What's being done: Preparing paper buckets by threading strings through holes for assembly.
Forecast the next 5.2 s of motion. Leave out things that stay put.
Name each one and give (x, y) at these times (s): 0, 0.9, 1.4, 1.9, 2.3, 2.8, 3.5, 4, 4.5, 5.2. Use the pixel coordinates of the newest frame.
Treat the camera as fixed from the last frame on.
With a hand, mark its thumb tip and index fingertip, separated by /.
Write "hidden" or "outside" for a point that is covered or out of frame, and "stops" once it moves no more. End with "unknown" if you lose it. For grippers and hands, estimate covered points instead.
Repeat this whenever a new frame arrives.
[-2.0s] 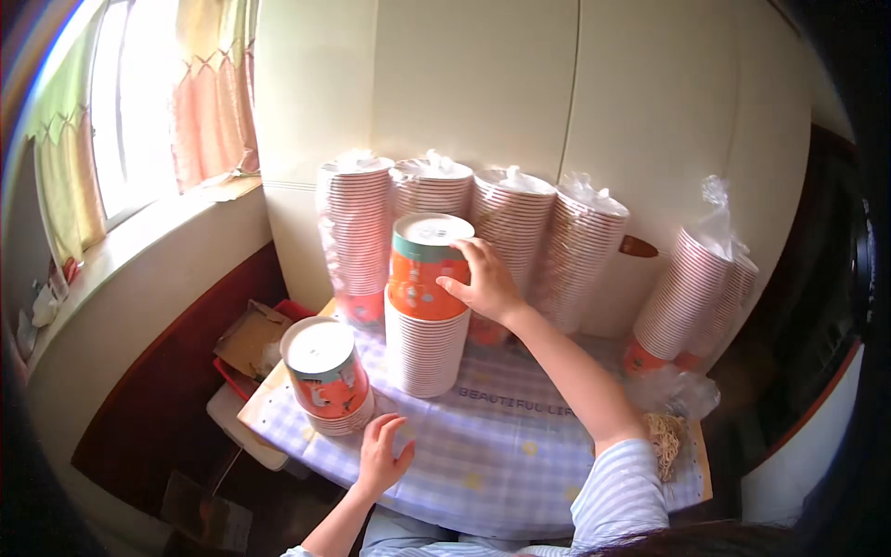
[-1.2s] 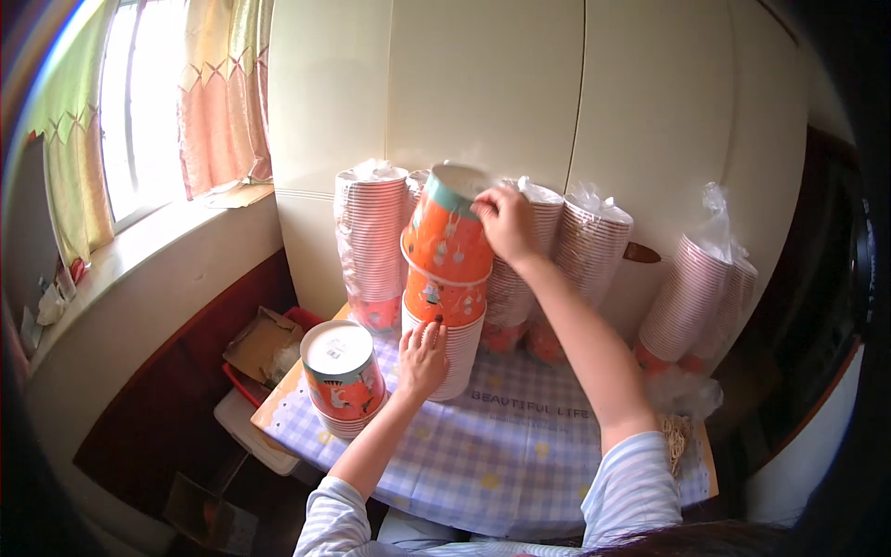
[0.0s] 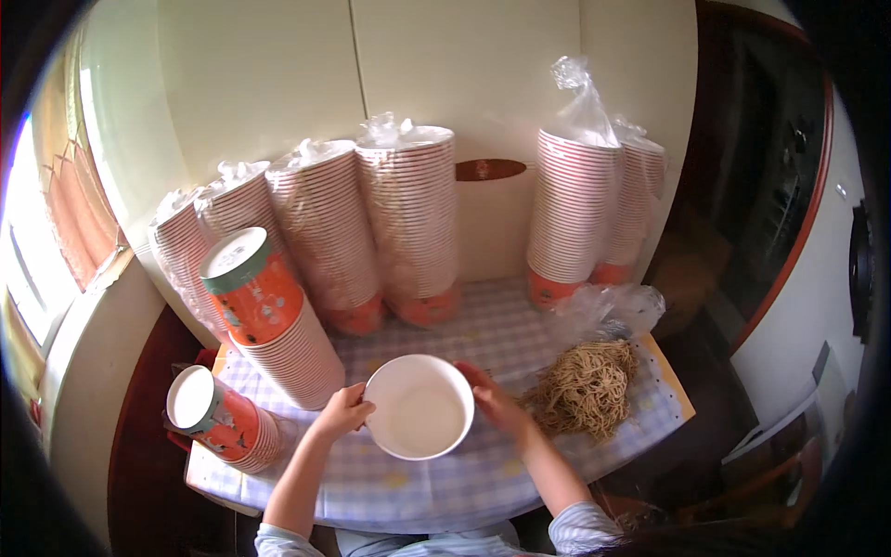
orange paper bucket with teal band: (420, 407) (395, 373) (377, 353) (371, 350) (358, 352) (367, 360) (395, 374) (393, 371) (384, 375) (384, 375)
tan piece of string: hidden hidden hidden hidden hidden hidden hidden (534, 402) (459, 380) (430, 373)
left hand: (371, 403)/(375, 398) (414, 394)/(411, 380) (380, 384)/(377, 363) (388, 392)/(390, 370) (366, 384)/(363, 363) (397, 393)/(393, 380) (431, 404)/(424, 404) (425, 402)/(418, 399) (407, 396)/(404, 387) (408, 396)/(403, 388)
right hand: (470, 386)/(457, 365) (420, 395)/(431, 365) (387, 374)/(386, 359) (391, 376)/(397, 369) (409, 418)/(408, 413) (439, 420)/(435, 413) (523, 386)/(524, 379) (519, 396)/(521, 385) (440, 380)/(443, 375) (431, 380)/(430, 366)

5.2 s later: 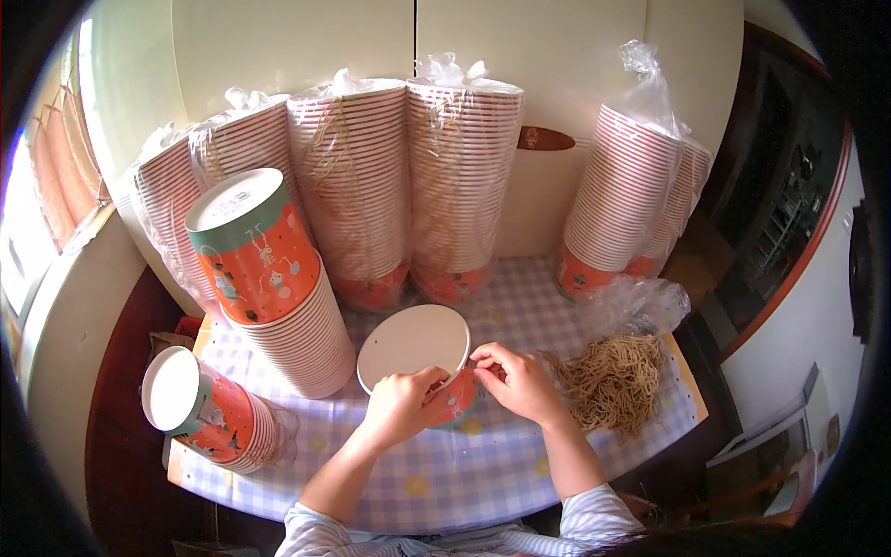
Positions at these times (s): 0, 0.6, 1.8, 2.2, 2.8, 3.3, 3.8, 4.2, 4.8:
orange paper bucket with teal band: (419, 365) (424, 367) (387, 380) (386, 378) (409, 385) stops
tan piece of string: (476, 363) (473, 372) (455, 383) (494, 372) (478, 394) (466, 393) (465, 387) (462, 396) (458, 392)
left hand: (448, 391)/(441, 380) (455, 401)/(449, 393) (429, 398)/(426, 395) (428, 390)/(423, 387) (460, 398)/(463, 402) (466, 401)/(466, 393) (459, 397)/(461, 393) (453, 397)/(450, 392) (452, 399)/(444, 387)
right hand: (476, 372)/(476, 355) (479, 378)/(474, 361) (469, 402)/(461, 379) (541, 355)/(542, 347) (492, 390)/(487, 381) (488, 392)/(476, 393) (475, 393)/(472, 385) (473, 415)/(474, 408) (462, 405)/(466, 393)

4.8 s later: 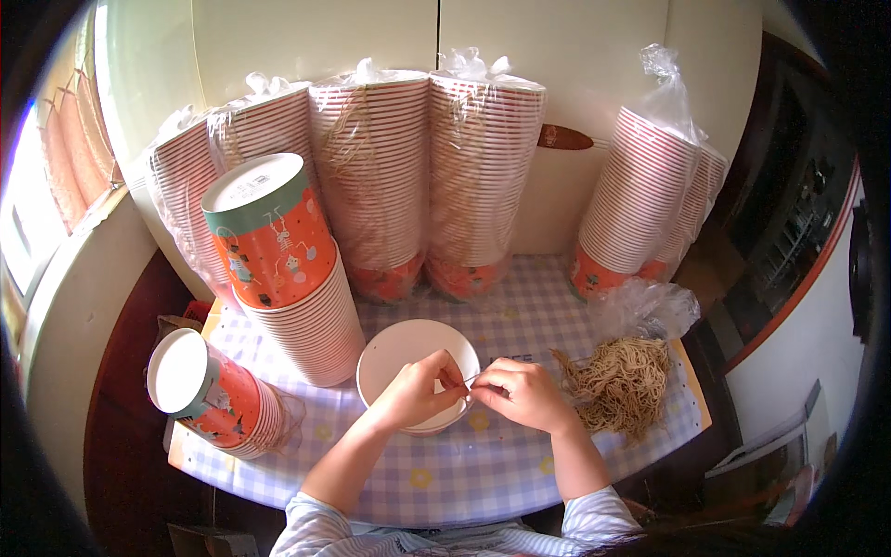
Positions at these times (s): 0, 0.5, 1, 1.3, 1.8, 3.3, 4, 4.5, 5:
tan piece of string: (469, 386) (481, 388) (488, 387) (487, 386) (479, 384) (469, 385) stops
left hand: (462, 393)/(456, 380) (464, 393)/(467, 374) (475, 385)/(480, 377) (481, 401)/(486, 394) (473, 388)/(472, 382) (462, 389)/(456, 376) (459, 390)/(453, 387) (460, 386)/(463, 379) (463, 388)/(465, 369)
right hand: (473, 398)/(477, 387) (497, 378)/(492, 370) (493, 399)/(494, 383) (496, 380)/(495, 375) (485, 395)/(489, 386) (475, 388)/(482, 369) stops

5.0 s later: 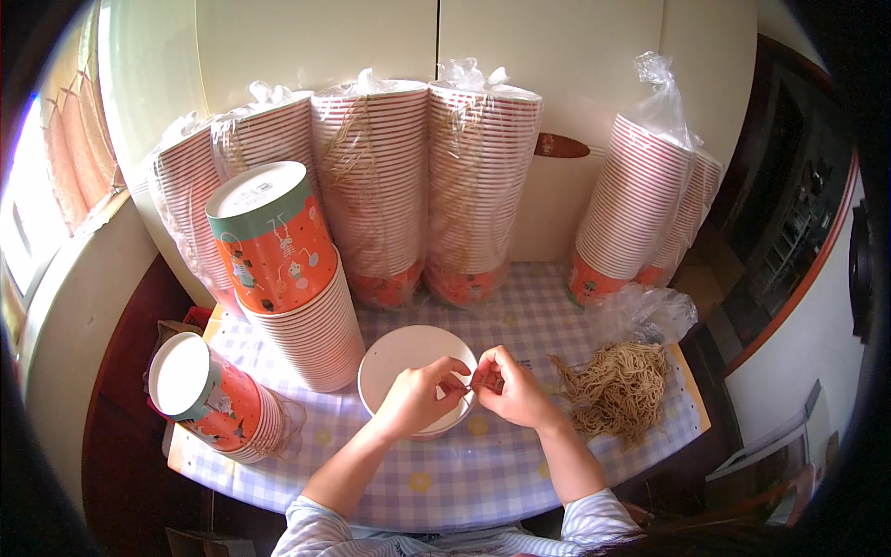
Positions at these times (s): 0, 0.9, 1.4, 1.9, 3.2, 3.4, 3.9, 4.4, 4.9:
orange paper bucket with teal band: (418, 382) (416, 383) (417, 384) (415, 382) (405, 375) (404, 375) (407, 375) (426, 381) (421, 343)
left hand: (461, 393)/(463, 374) (463, 393)/(463, 370) (470, 403)/(468, 397) (469, 395)/(466, 390) (458, 378)/(454, 377) (458, 377)/(453, 376) (457, 381)/(451, 381) (470, 406)/(465, 387) (430, 383)/(431, 378)
right hand: (474, 389)/(480, 370) (474, 395)/(473, 384) (480, 385)/(481, 379) (482, 387)/(482, 380) (484, 386)/(486, 382) (485, 390)/(484, 385) (474, 401)/(473, 396) (496, 379)/(496, 377) (501, 379)/(505, 376)

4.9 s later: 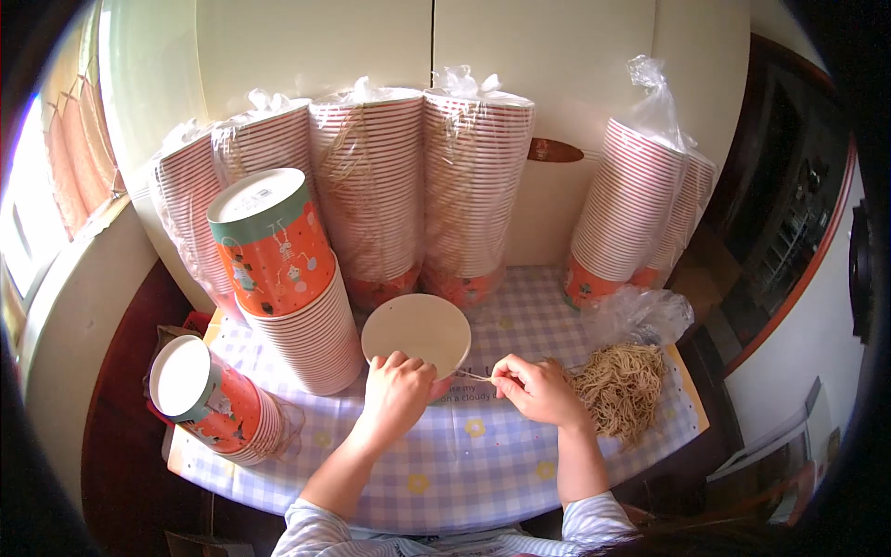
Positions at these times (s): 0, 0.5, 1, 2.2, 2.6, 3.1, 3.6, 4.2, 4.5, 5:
orange paper bucket with teal band: (416, 347) (415, 327) (414, 328) (424, 329) stops
tan piece of string: (475, 376) (450, 407) (420, 435) (433, 422) (434, 423) (434, 421) (430, 418) (442, 421) (443, 424) (447, 427)
left hand: (426, 385)/(426, 381) (408, 359)/(411, 356) (413, 374)/(405, 370) (435, 434)/(445, 438) (440, 439)/(446, 447) (438, 435)/(442, 445) (431, 426)/(436, 434) (449, 458)/(443, 466) (454, 472)/(447, 474) (457, 471)/(449, 475)
right hand: (495, 380)/(499, 377) (461, 460)/(458, 449) (422, 502)/(420, 492) (438, 407)/(429, 411) (437, 409)/(428, 412) (435, 402)/(428, 405) (432, 385)/(423, 386) (444, 372)/(435, 374) (438, 370)/(434, 375) (441, 362)/(436, 366)

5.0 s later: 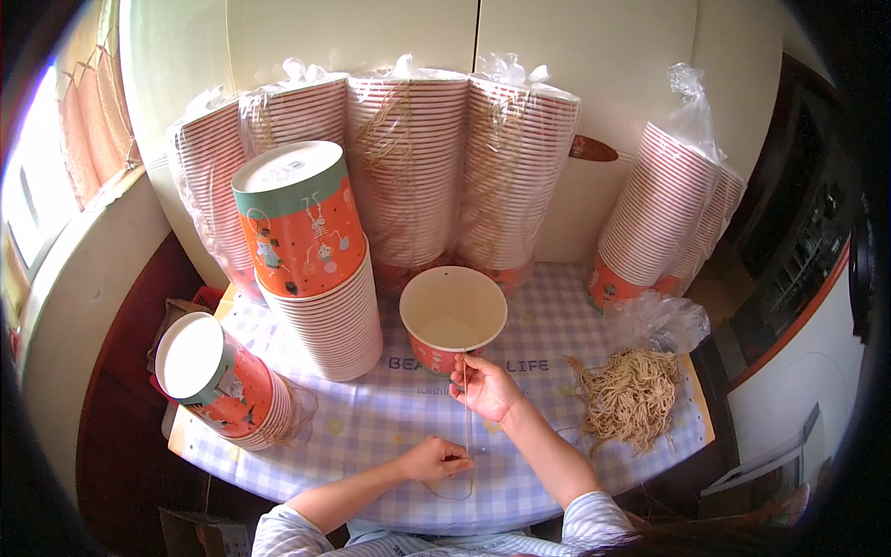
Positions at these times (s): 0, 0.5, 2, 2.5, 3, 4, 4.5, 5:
orange paper bucket with teal band: (454, 317) (454, 319) (516, 326) (529, 339) (535, 338) (525, 337) stops
tan piece of string: (466, 421) (470, 423) (499, 386) (524, 365) (522, 351) (521, 338) stops
left hand: (471, 466)/(463, 470) (470, 464)/(460, 469) (429, 427)/(439, 439) (450, 390)/(453, 382) (483, 378)/(483, 377) (472, 362)/(467, 358) (471, 362)/(467, 350) (477, 372)/(482, 362)
right hand: (467, 354)/(460, 357) (467, 355)/(466, 359) (596, 310)/(579, 296) (595, 319)/(569, 310) (537, 344)/(512, 332) (513, 333)/(501, 325) (513, 334)/(501, 326) (509, 354)/(504, 337)

